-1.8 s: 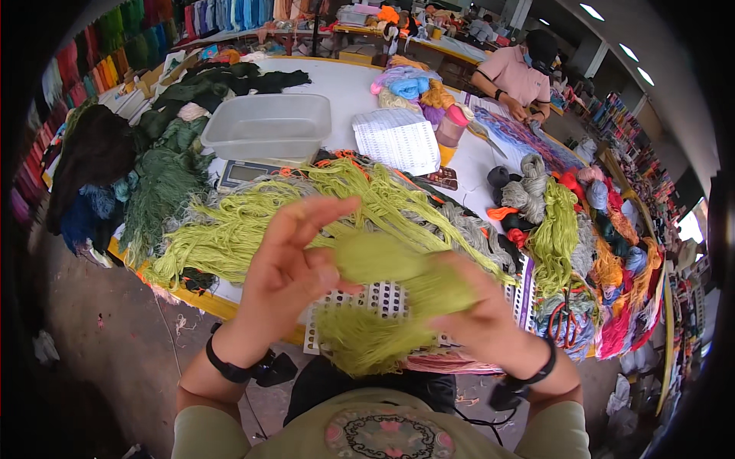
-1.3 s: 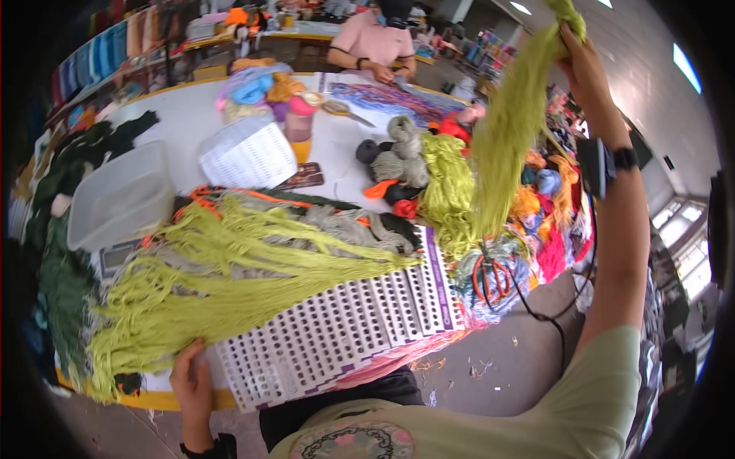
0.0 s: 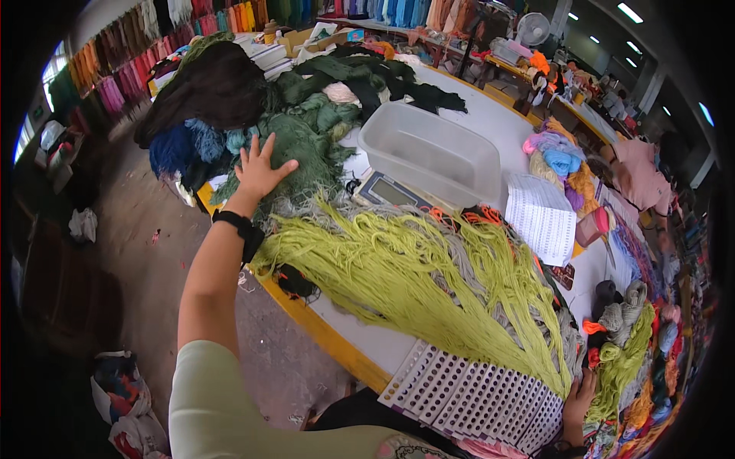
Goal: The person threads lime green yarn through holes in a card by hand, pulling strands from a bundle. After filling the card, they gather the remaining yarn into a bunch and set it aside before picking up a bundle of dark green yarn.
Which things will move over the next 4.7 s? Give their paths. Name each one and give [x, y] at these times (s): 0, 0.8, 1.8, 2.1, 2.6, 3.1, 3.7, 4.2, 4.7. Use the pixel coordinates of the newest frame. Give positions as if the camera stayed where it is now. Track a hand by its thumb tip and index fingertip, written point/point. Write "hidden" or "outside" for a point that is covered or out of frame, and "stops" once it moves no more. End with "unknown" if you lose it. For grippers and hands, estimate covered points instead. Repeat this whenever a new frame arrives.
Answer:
dark green yarn bundle: [296, 155] [279, 187] [284, 179] stops
left hand: [298, 169]/[276, 139] [270, 245]/[268, 207] [254, 240]/[253, 205] stops

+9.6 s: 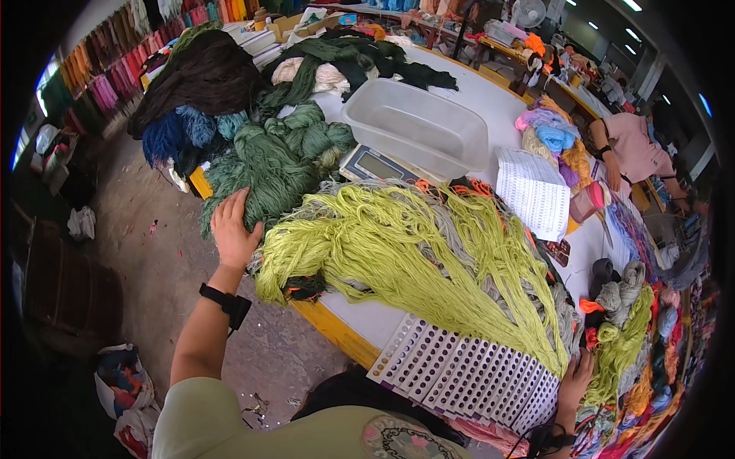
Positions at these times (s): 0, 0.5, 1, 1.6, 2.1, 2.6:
dark green yarn bundle: [269, 168] [269, 168] [269, 168] [270, 171] [271, 164] [214, 174]

